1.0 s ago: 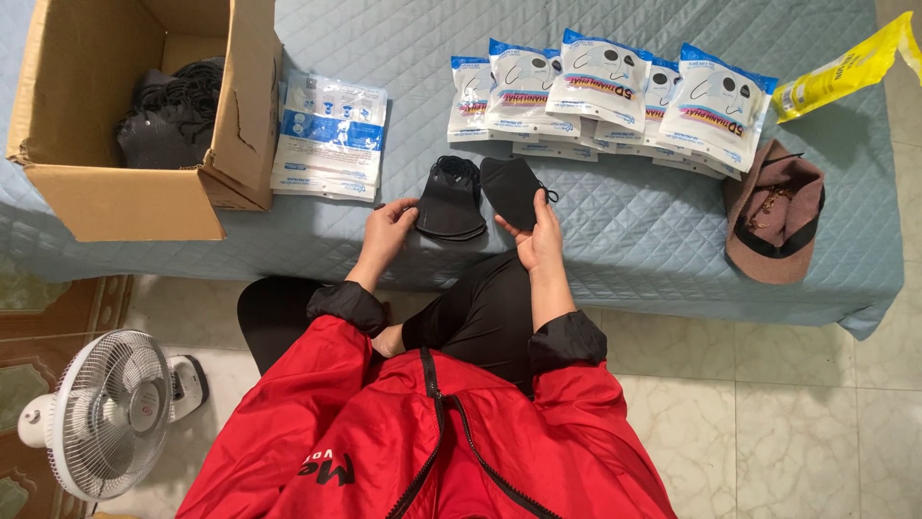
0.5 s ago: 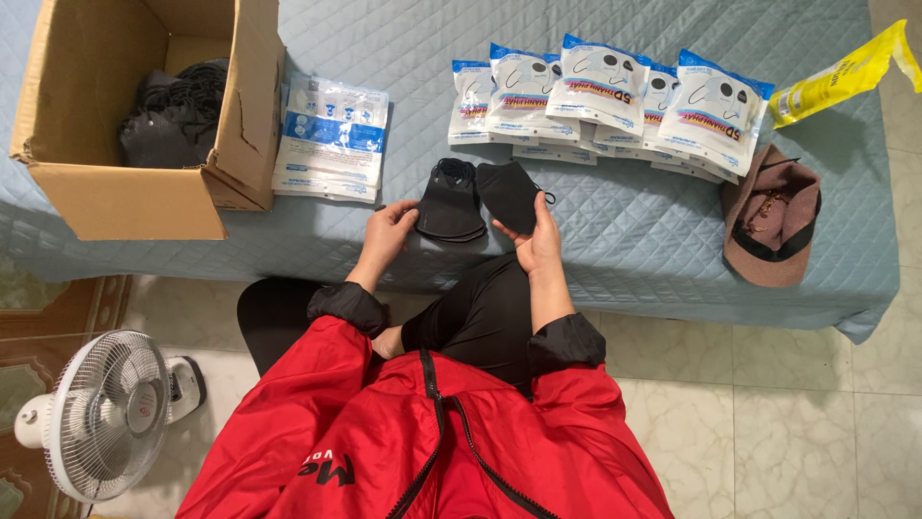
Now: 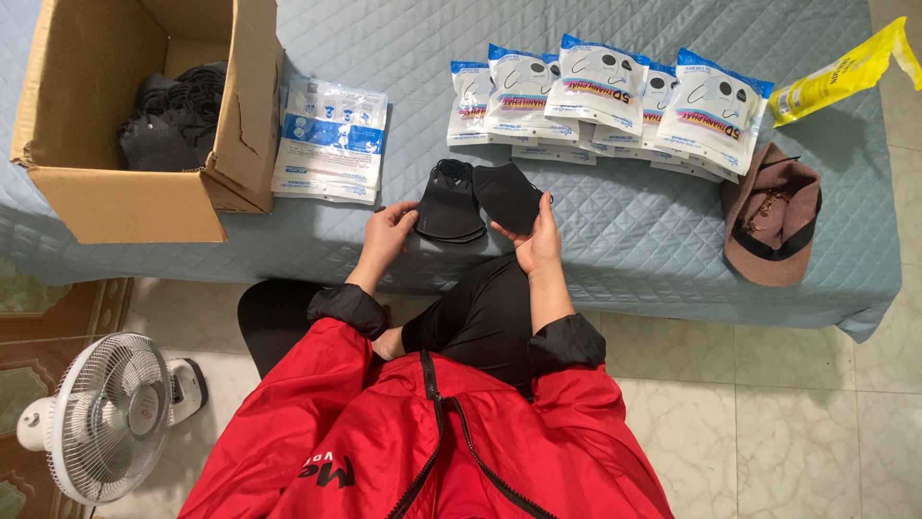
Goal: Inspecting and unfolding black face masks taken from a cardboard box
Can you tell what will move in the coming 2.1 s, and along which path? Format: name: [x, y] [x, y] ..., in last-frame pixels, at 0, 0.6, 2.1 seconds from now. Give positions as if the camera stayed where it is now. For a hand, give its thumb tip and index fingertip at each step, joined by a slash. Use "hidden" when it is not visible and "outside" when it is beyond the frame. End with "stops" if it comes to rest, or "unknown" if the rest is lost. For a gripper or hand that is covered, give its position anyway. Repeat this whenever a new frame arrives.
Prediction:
right hand: [549, 190]/[520, 191] [538, 192]/[517, 195] [525, 194]/[509, 198]

